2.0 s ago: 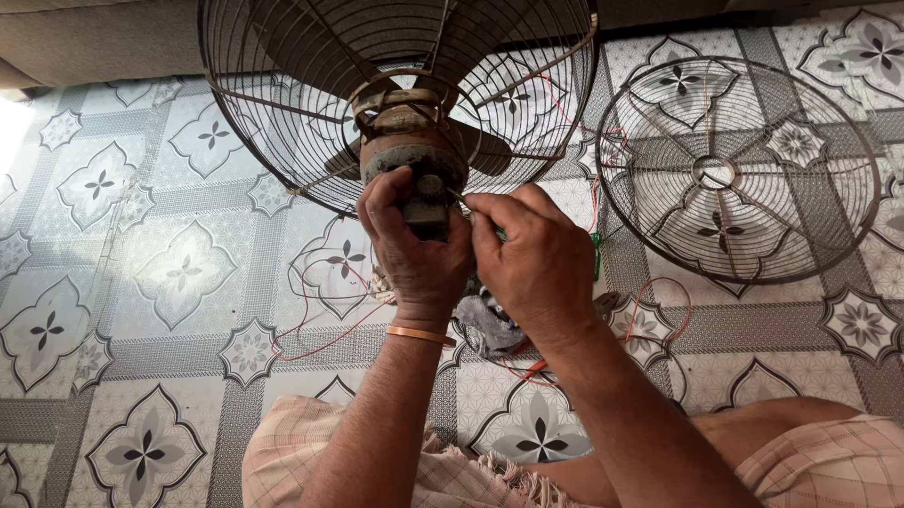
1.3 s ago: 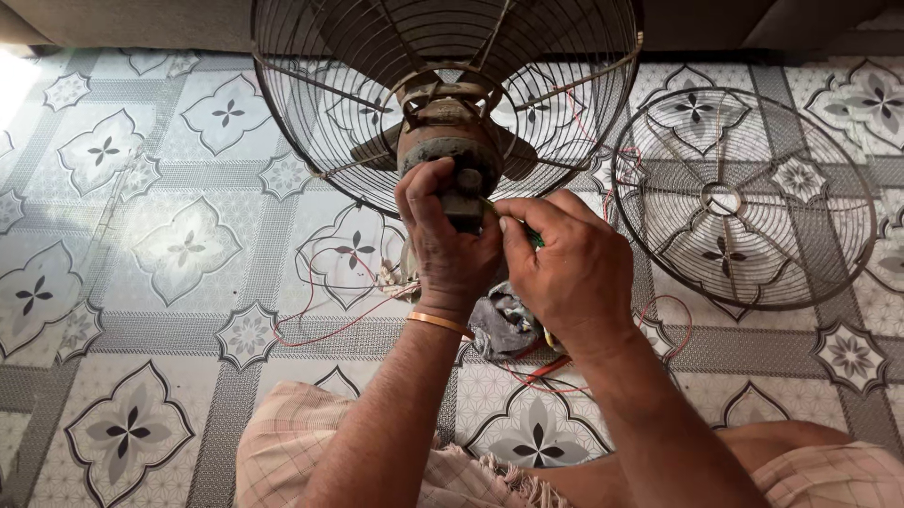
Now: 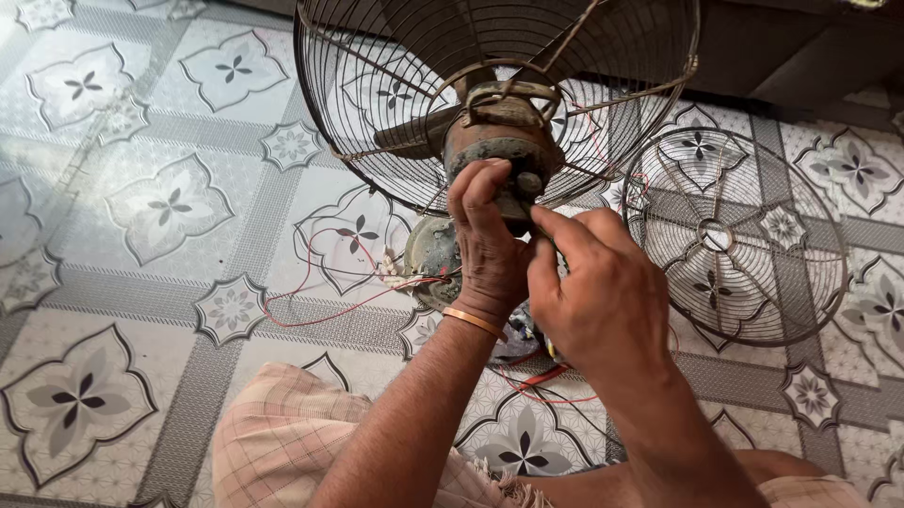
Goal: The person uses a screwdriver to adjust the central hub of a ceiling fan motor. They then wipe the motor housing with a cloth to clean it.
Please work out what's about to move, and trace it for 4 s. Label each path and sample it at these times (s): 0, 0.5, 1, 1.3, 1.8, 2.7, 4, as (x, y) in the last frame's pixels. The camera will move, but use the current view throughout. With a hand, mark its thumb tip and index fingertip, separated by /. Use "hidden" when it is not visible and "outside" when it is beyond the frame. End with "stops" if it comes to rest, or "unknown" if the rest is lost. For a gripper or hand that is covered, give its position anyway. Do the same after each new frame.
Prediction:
green-handled screwdriver: (551, 246) (539, 250) (535, 242) (535, 241) (536, 252) (572, 249) (558, 224)
left hand: (531, 216)/(502, 168) (536, 224)/(494, 169) (532, 228)/(493, 169) (532, 221)/(495, 170) (531, 222)/(497, 170) (531, 212)/(509, 156) (523, 211)/(525, 173)
right hand: (543, 251)/(542, 216) (529, 259)/(532, 234) (527, 258)/(527, 234) (531, 255)/(534, 228) (530, 263)/(534, 231) (566, 258)/(568, 225) (564, 250)/(564, 222)

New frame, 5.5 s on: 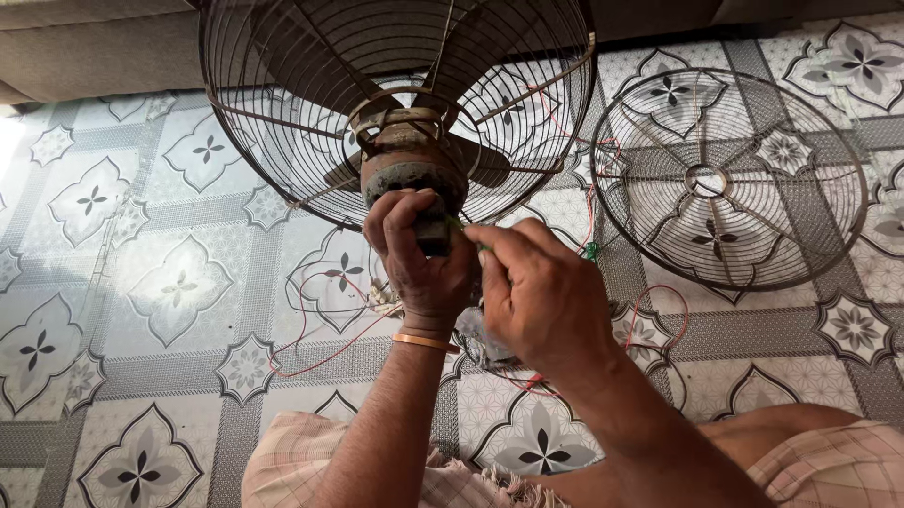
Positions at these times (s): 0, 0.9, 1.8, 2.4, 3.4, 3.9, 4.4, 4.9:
green-handled screwdriver: (475, 240) (478, 246) (480, 261) (480, 256) (489, 249) (479, 262) (480, 253) (471, 256)

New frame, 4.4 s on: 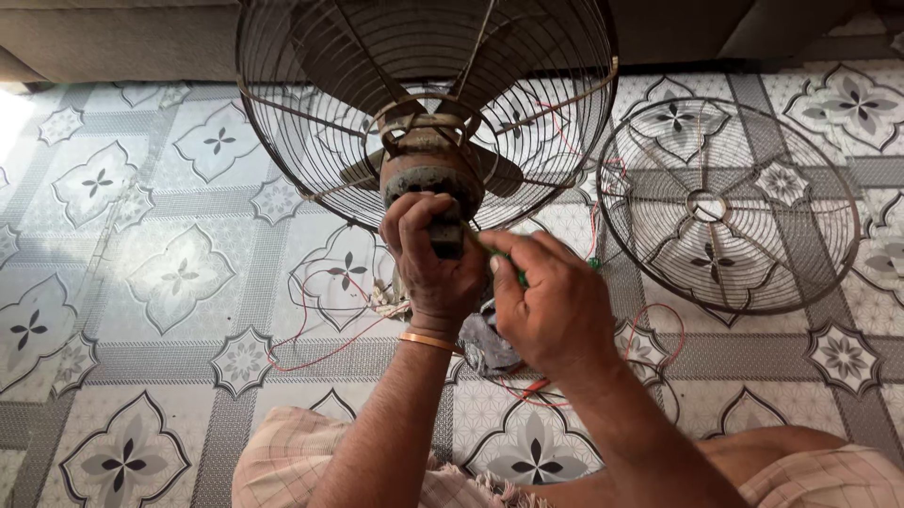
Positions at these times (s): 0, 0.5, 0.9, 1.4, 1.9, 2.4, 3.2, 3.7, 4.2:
green-handled screwdriver: (494, 254) (486, 256) (496, 249) (510, 256) (489, 255) (490, 254) (489, 259) (496, 245) (504, 234)
right hand: (501, 266)/(490, 240) (496, 260)/(485, 238) (505, 260)/(492, 238) (513, 261)/(500, 237) (492, 271)/(482, 233) (497, 271)/(489, 236) (491, 267)/(480, 231) (503, 254)/(490, 223) (511, 246)/(496, 215)

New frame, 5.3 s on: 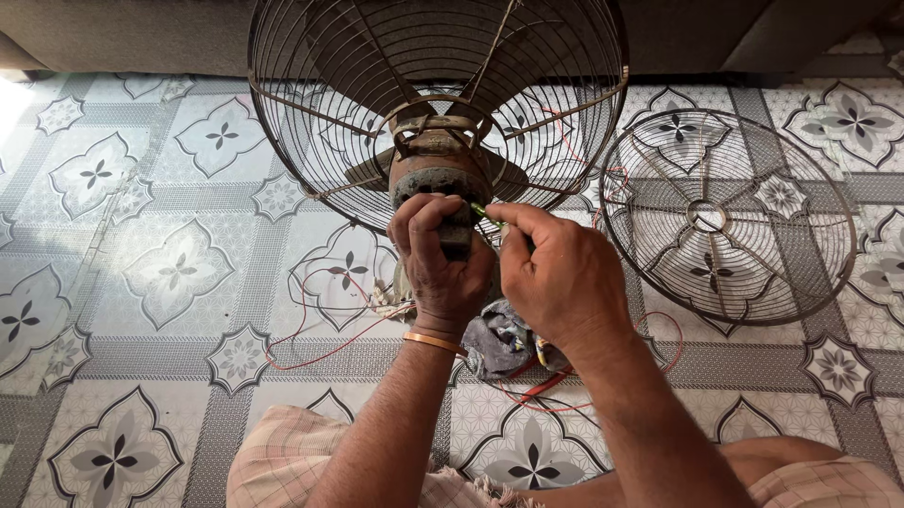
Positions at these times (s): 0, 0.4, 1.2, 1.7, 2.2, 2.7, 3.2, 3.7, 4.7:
green-handled screwdriver: (499, 224) (507, 226) (505, 227) (509, 222) (511, 217) (490, 194) (460, 192) (429, 191) (432, 191)
left hand: (469, 239)/(454, 202) (468, 239)/(453, 198) (468, 239)/(450, 201) (491, 229)/(457, 198) (475, 206)/(376, 148) (482, 199)/(381, 153) (476, 197)/(380, 160) (467, 195)/(381, 161) (458, 193)/(387, 162)
right hand: (510, 229)/(497, 212) (516, 235)/(500, 212) (511, 237)/(500, 219) (501, 227)/(496, 198) (511, 220)/(499, 195) (484, 197)/(479, 177) (447, 193)/(452, 179) (416, 193)/(419, 170) (409, 189)/(418, 182)

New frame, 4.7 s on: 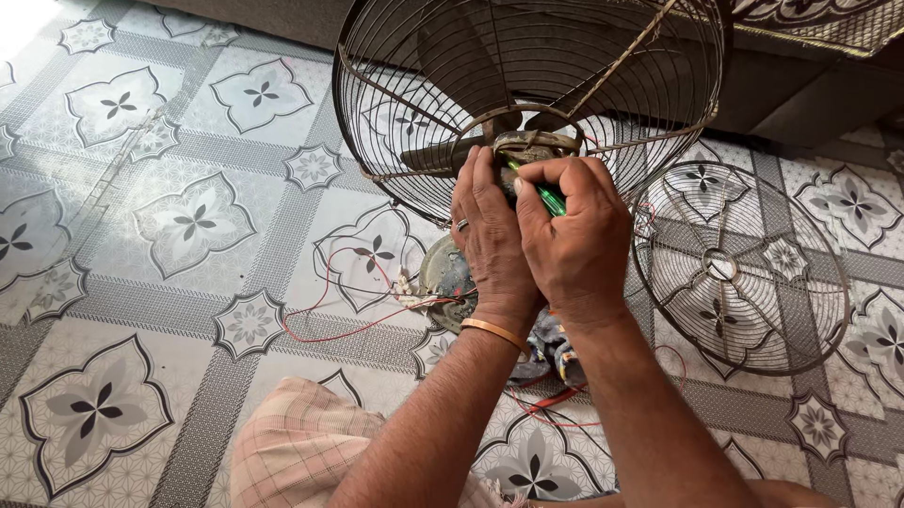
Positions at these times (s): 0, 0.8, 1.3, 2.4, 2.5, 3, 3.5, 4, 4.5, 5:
green-handled screwdriver: (541, 190) (541, 188) (552, 182) (559, 184) (565, 179) (567, 168) (559, 170) (564, 172) stops
left hand: (542, 198)/(483, 153) (551, 203)/(473, 154) (544, 200)/(461, 154) (561, 203)/(475, 155) (564, 212)/(476, 157) (566, 215)/(478, 153) (570, 205)/(482, 154) (570, 210)/(478, 155) stops
right hand: (518, 184)/(529, 179) (522, 177)/(534, 173) (533, 176)/(542, 170) (542, 180)/(547, 175) (544, 175)/(549, 171) (548, 163)/(563, 157) (534, 169)/(571, 142) (540, 164)/(567, 146) (551, 162)/(573, 150) (548, 162)/(571, 156)

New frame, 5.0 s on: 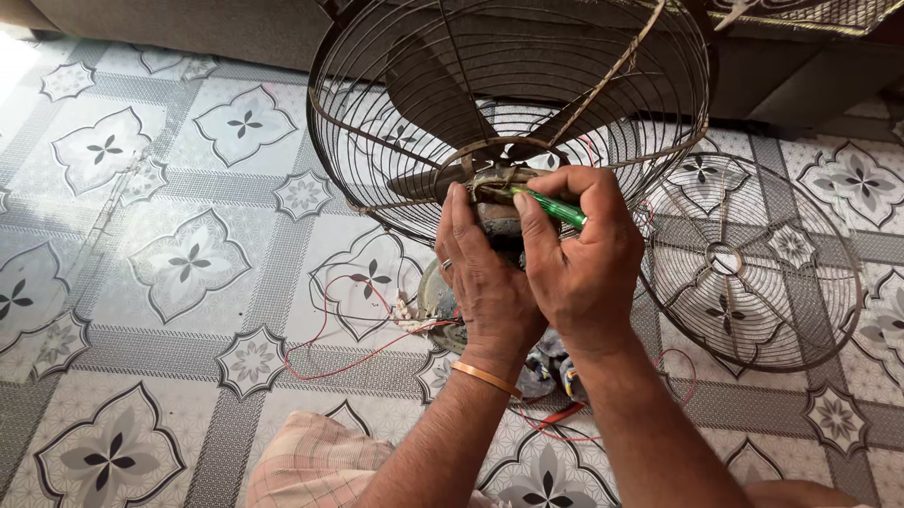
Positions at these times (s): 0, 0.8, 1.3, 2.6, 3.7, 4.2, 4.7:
green-handled screwdriver: (545, 203) (540, 211) (555, 202) (546, 207) (525, 223) (533, 207) (524, 210)
right hand: (522, 194)/(545, 187) (513, 202)/(535, 200) (528, 189)/(549, 194) (527, 199)/(545, 196) (507, 215)/(522, 209) (510, 196)/(529, 194) (505, 201)/(528, 198)

